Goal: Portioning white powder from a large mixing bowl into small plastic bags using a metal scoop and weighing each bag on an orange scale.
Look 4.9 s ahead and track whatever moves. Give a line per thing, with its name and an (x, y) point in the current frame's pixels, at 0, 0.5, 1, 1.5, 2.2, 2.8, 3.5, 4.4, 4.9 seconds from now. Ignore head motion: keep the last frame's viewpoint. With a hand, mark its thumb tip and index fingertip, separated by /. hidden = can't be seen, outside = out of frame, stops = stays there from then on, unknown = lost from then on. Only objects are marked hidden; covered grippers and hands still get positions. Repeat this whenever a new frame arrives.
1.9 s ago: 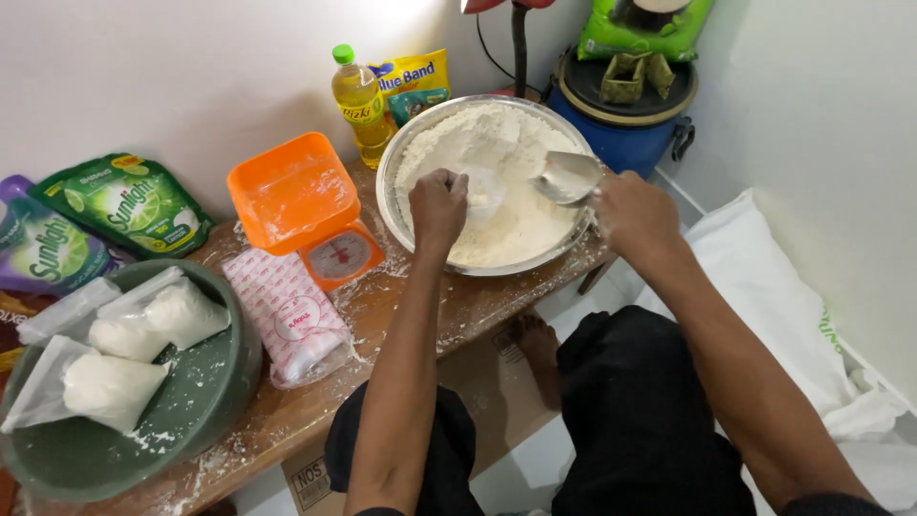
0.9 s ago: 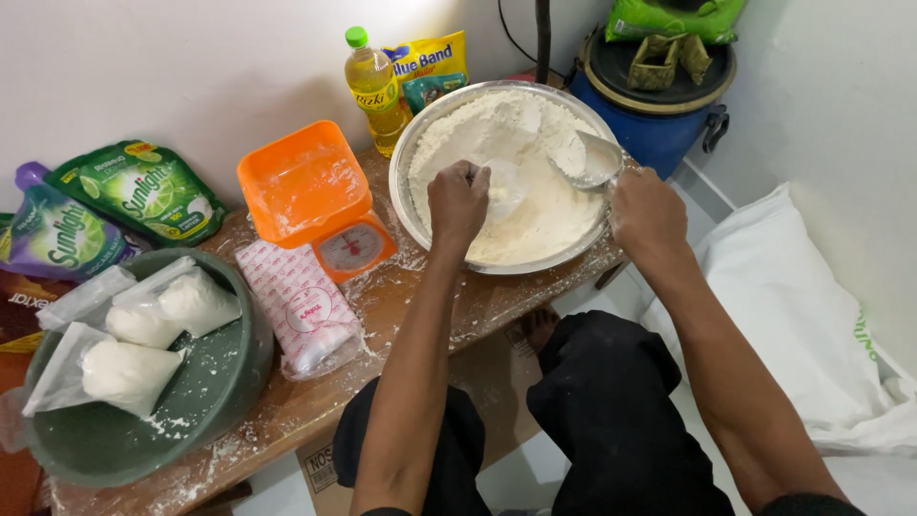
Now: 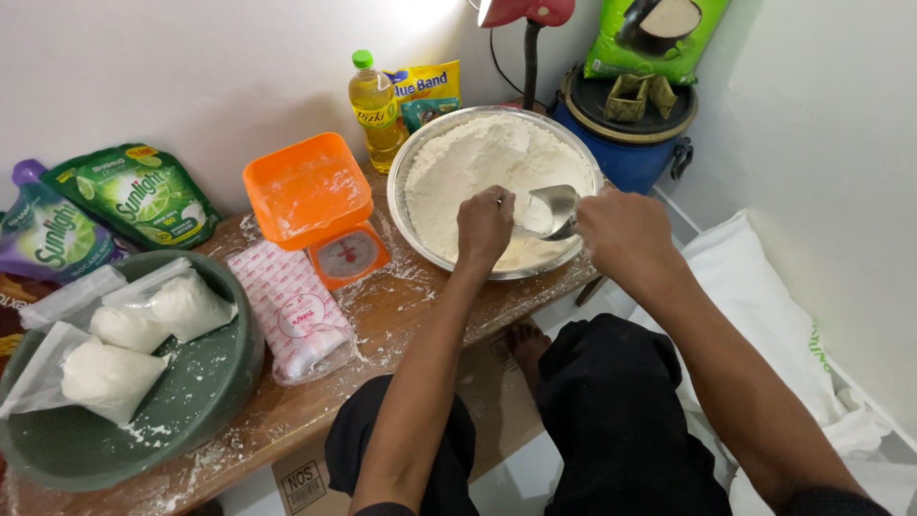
metal scoop: (553, 211) (558, 195) (537, 204) (528, 212) (525, 215) (504, 219) stops
small clear plastic bag of powder: (521, 222) (517, 216) (493, 201) (504, 201) (507, 201) (488, 192) (426, 163) (296, 185) (302, 183)
left hand: (514, 197)/(513, 203) (504, 196)/(505, 200) (478, 187)/(480, 188) (488, 183)/(491, 187) (488, 183)/(492, 186) (471, 174)/(464, 166) (404, 153)/(392, 138) (271, 170)/(260, 169) (239, 228)/(240, 224)
right hand: (588, 216)/(598, 242) (594, 200)/(601, 218) (573, 210)/(573, 220) (565, 215)/(558, 219) (548, 200)/(551, 209) (509, 188)/(515, 198) (454, 158)/(459, 177) (311, 170)/(342, 183) (370, 200)/(384, 204)

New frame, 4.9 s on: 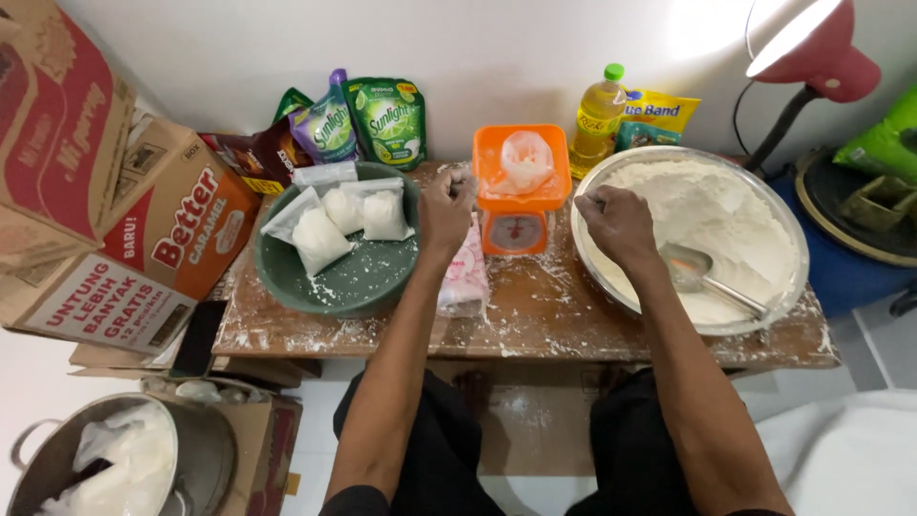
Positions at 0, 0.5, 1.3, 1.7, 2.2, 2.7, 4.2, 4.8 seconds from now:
metal scoop: (686, 267) (686, 267) (686, 267) (686, 267) (686, 267) (686, 267) (686, 267) (708, 276)
small clear plastic bag of powder: (524, 161) (524, 161) (524, 161) (524, 161) (533, 162) (532, 158) (650, 216) (680, 259)
left hand: (475, 181)/(474, 177) (466, 231)/(468, 227) (476, 241)/(477, 236) (495, 184)/(494, 175) (516, 146)/(503, 139) (507, 147)/(506, 160) (650, 199)/(639, 189) (677, 236)/(673, 239)
right hand: (578, 201)/(586, 209) (586, 261)/(583, 264) (593, 256)/(591, 259) (577, 213)/(581, 220) (554, 142)/(565, 161) (549, 145)/(566, 177) (676, 211)/(677, 231) (743, 269)/(743, 282)

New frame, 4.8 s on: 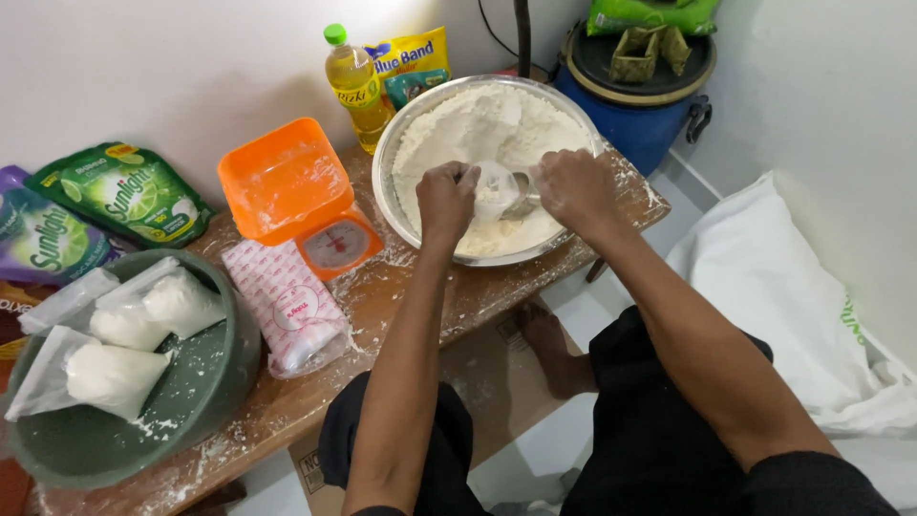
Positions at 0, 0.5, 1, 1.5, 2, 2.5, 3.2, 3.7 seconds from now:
metal scoop: (520, 193) (511, 197) (588, 169) (566, 165) (573, 166) (546, 188) (551, 156) (523, 194)
left hand: (473, 171)/(473, 175) (460, 169)/(464, 176) (472, 166)/(476, 174) (477, 169)/(479, 173) (480, 170)/(480, 175) (487, 176)/(489, 179) (478, 174)/(480, 176) (471, 179)/(475, 195)
right hand: (539, 173)/(549, 184) (535, 202)/(544, 207) (615, 197)/(624, 211) (593, 195)/(598, 194) (606, 195)/(607, 196) (583, 207)/(596, 233) (597, 182)/(600, 188) (567, 196)/(560, 203)

